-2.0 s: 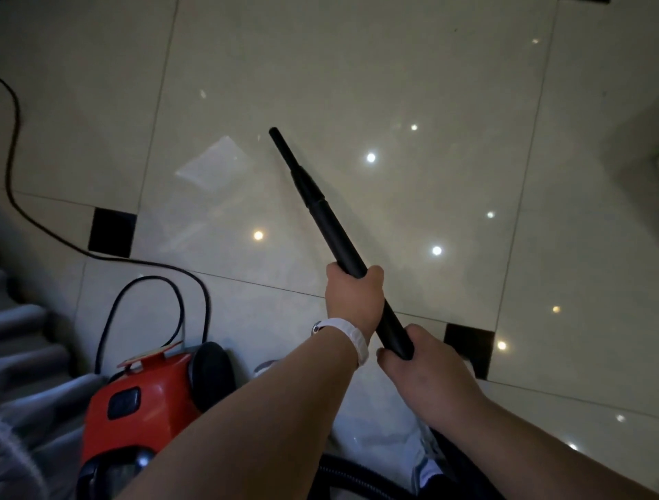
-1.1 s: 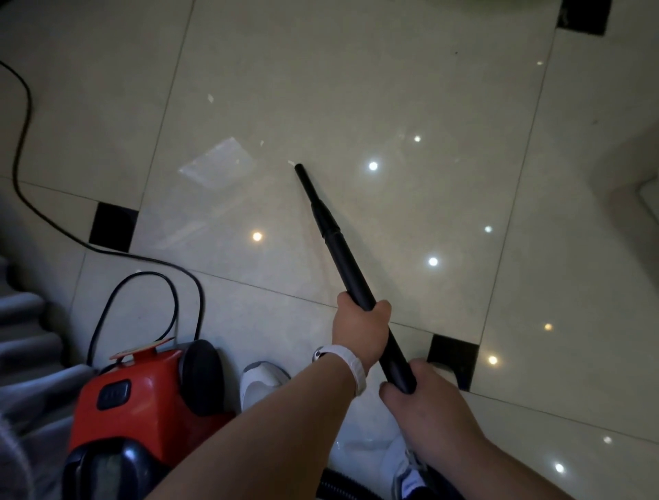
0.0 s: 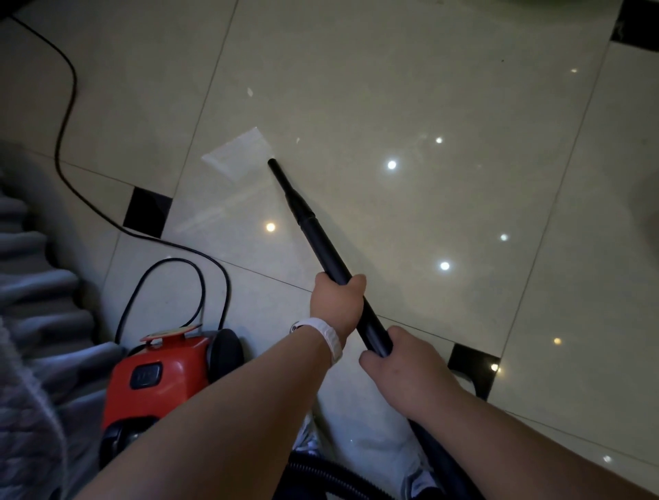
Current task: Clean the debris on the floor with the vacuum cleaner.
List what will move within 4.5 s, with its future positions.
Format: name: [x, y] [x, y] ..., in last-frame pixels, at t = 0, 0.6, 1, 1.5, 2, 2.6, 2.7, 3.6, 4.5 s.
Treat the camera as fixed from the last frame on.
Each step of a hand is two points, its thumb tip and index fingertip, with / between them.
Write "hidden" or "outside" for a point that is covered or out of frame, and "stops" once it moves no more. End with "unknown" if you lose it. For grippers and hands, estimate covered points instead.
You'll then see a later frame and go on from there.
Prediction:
black vacuum wand with hose: [343, 278] [361, 257] [367, 236] [355, 185] [307, 166] [302, 160] [295, 155] [95, 162] [174, 187]
narrow black crevice nozzle: [280, 175] [308, 146] [314, 118] [285, 61] [243, 66] [234, 54] [219, 45] outside [36, 187]
tapered black nozzle adapter: [299, 206] [324, 179] [330, 155] [307, 103] [264, 99] [255, 88] [243, 80] outside [85, 188]
left hand: [357, 272]/[347, 275] [377, 256]/[363, 257] [385, 236]/[367, 237] [372, 184]/[354, 191] [326, 167]/[314, 180] [323, 159]/[312, 174] [317, 155]/[306, 169] [131, 148]/[137, 173] [193, 173]/[201, 194]
right hand: [366, 349]/[384, 359] [375, 330]/[392, 343] [384, 314]/[403, 326] [383, 256]/[402, 265] [327, 221]/[344, 224] [320, 215]/[337, 220] [317, 214]/[332, 217] [140, 209]/[156, 196] [225, 191]/[238, 181]

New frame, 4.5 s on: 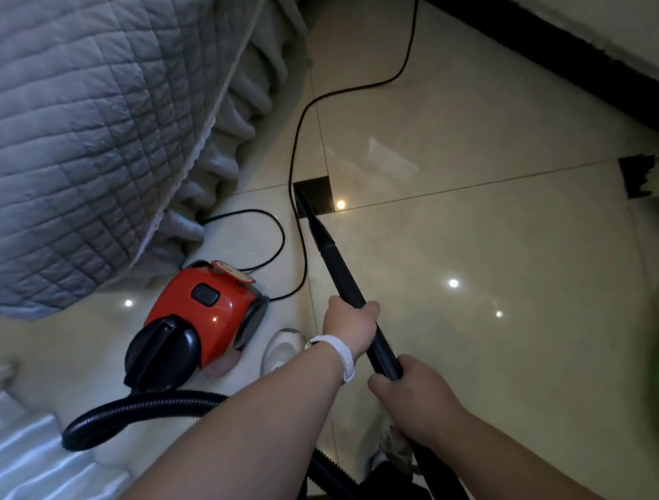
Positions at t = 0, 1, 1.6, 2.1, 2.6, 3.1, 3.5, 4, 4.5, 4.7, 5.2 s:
black vacuum wand with hose: [356, 302] [329, 301] [323, 302] [329, 308] [326, 304] [332, 314] [323, 309] [316, 310] [323, 273] [318, 271] [319, 268]
narrow black crevice nozzle: [305, 204] [272, 225] [262, 231] [275, 224] [272, 225] [278, 227] [265, 235] [251, 238] [254, 189] stops
tapered black nozzle adapter: [321, 235] [289, 248] [280, 252] [290, 248] [287, 248] [294, 253] [283, 257] [270, 260] [273, 211] stops
black power cord: [280, 226] [280, 226] [280, 226] [280, 226] [280, 226] [280, 226] [280, 226] [280, 226] [280, 226] [280, 226] [266, 232]
left hand: [373, 300]/[359, 304] [345, 297]/[332, 304] [338, 301]/[327, 307] [344, 304]/[335, 308] [341, 299]/[333, 305] [347, 310]/[337, 316] [339, 304]/[331, 310] [332, 304]/[322, 311] [283, 253]/[287, 255] [269, 241]/[268, 242] [265, 246]/[264, 247]
right hand: [376, 374]/[388, 383] [354, 357]/[365, 363] [349, 357]/[360, 363] [348, 368]/[361, 375] [347, 362]/[357, 369] [350, 379]/[364, 389] [349, 366]/[360, 373] [343, 368]/[354, 372] [337, 312]/[346, 315] [331, 307]/[341, 310] [332, 302]/[340, 304]

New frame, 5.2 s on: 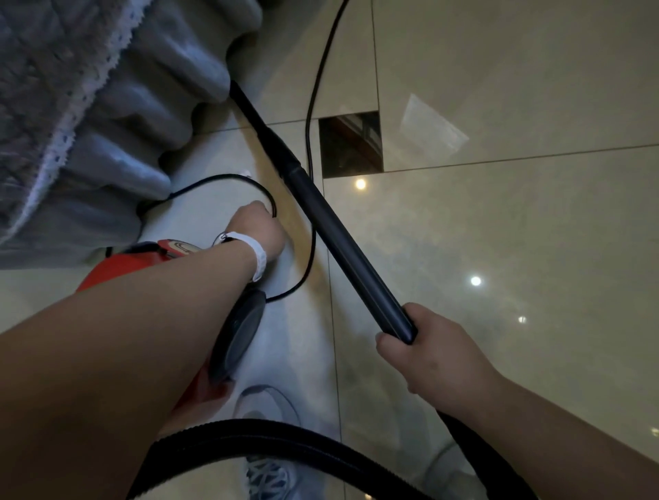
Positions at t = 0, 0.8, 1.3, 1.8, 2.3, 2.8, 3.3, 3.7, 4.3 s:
black vacuum wand with hose: [356, 268] [388, 371] [383, 387] [389, 427] [380, 427] [392, 432] hidden hidden [431, 348]
narrow black crevice nozzle: [246, 106] [254, 223] [168, 241] [134, 211] [107, 207] hidden hidden hidden [279, 37]
tapered black nozzle adapter: [279, 154] [298, 261] [263, 279] [245, 291] [220, 284] [169, 226] hidden hidden [328, 137]
black power cord: [272, 201] [284, 234] [260, 195] [272, 192] stops
left hand: [266, 220]/[264, 222] [274, 271]/[280, 267] [279, 255]/[279, 270] [349, 280]/[333, 301] [338, 284]/[327, 291] [352, 284]/[336, 288] [330, 211]/[300, 222] [455, 123]/[413, 155] [409, 240]/[396, 251]
right hand: [378, 335]/[391, 339] [423, 475]/[438, 471] outside outside outside outside outside outside [417, 374]/[424, 364]

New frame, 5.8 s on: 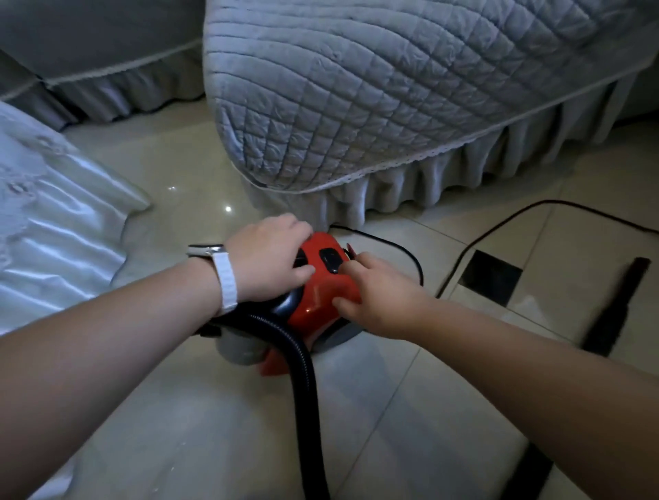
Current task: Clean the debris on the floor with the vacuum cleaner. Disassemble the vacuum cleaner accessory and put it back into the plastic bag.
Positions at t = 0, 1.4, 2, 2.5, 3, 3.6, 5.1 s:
black vacuum wand with hose: [535, 466] [535, 466] [535, 466] [535, 466] [535, 466] outside [316, 449]
narrow black crevice nozzle: [630, 280] [630, 280] [630, 280] [630, 280] [630, 280] outside [646, 370]
tapered black nozzle adapter: [605, 328] [605, 328] [605, 328] [605, 328] [605, 328] outside [492, 394]
left hand: [317, 265]/[310, 237] [299, 261]/[282, 256] [437, 303]/[424, 276] [652, 453]/[630, 406] outside outside [456, 431]/[457, 421]
right hand: [332, 297]/[338, 269] [324, 294]/[333, 260] [480, 328]/[480, 288] outside outside outside [515, 411]/[517, 394]

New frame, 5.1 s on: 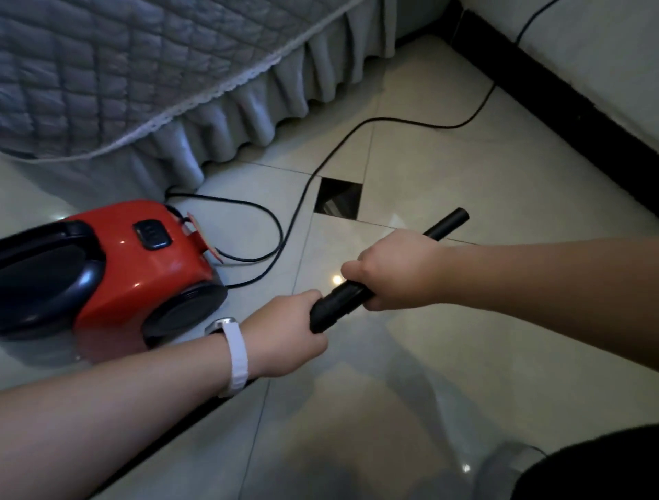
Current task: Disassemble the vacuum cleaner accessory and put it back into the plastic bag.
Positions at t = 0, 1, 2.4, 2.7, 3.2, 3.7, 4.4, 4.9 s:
black vacuum wand with hose: [196, 415] [176, 437] [176, 404] [194, 400] [256, 493] stops
narrow black crevice nozzle: [445, 226] [404, 245] [469, 259] [466, 260] [431, 247] [315, 274] [305, 276] [315, 270]
tapered black nozzle adapter: [353, 292] [322, 316] [380, 297] [373, 296] [326, 277] [277, 279] [279, 281] [262, 289]
left hand: [322, 333]/[319, 324] [279, 374]/[277, 358] [275, 336]/[267, 325] [288, 321]/[274, 311] [334, 285]/[324, 289] [282, 289]/[270, 279] [283, 298]/[274, 297] [268, 306]/[259, 307]
right hand: [362, 294]/[362, 281] [328, 318]/[331, 303] [389, 301]/[391, 289] [381, 303]/[385, 290] [326, 288]/[330, 271] [316, 278]/[332, 274] [314, 270]/[330, 269] [324, 270]/[341, 270]

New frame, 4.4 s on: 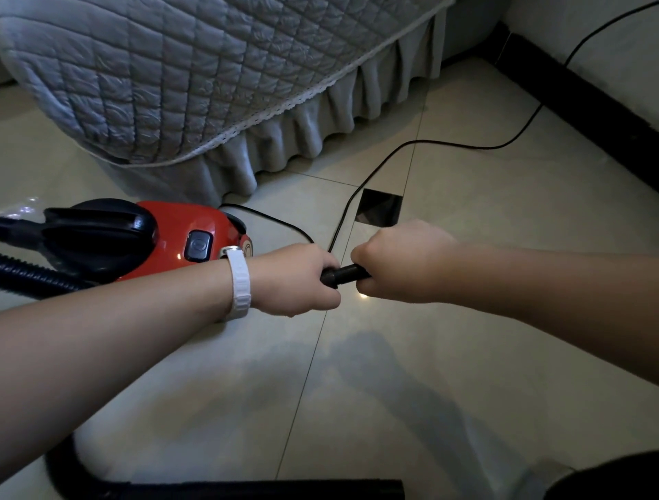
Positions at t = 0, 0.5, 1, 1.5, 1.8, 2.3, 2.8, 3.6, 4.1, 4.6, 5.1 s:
narrow black crevice nozzle: [353, 273] [361, 269] [350, 248] [349, 132] hidden hidden hidden hidden hidden hidden hidden
tapered black nozzle adapter: [328, 277] [312, 284] [289, 249] [243, 118] hidden hidden hidden hidden hidden hidden hidden
left hand: [331, 293]/[323, 291] [316, 300]/[309, 300] [299, 262]/[288, 261] [280, 126]/[259, 131] unknown
right hand: [360, 269]/[374, 270] [369, 270]/[384, 271] [354, 257]/[365, 251] [340, 156]/[366, 158] unknown

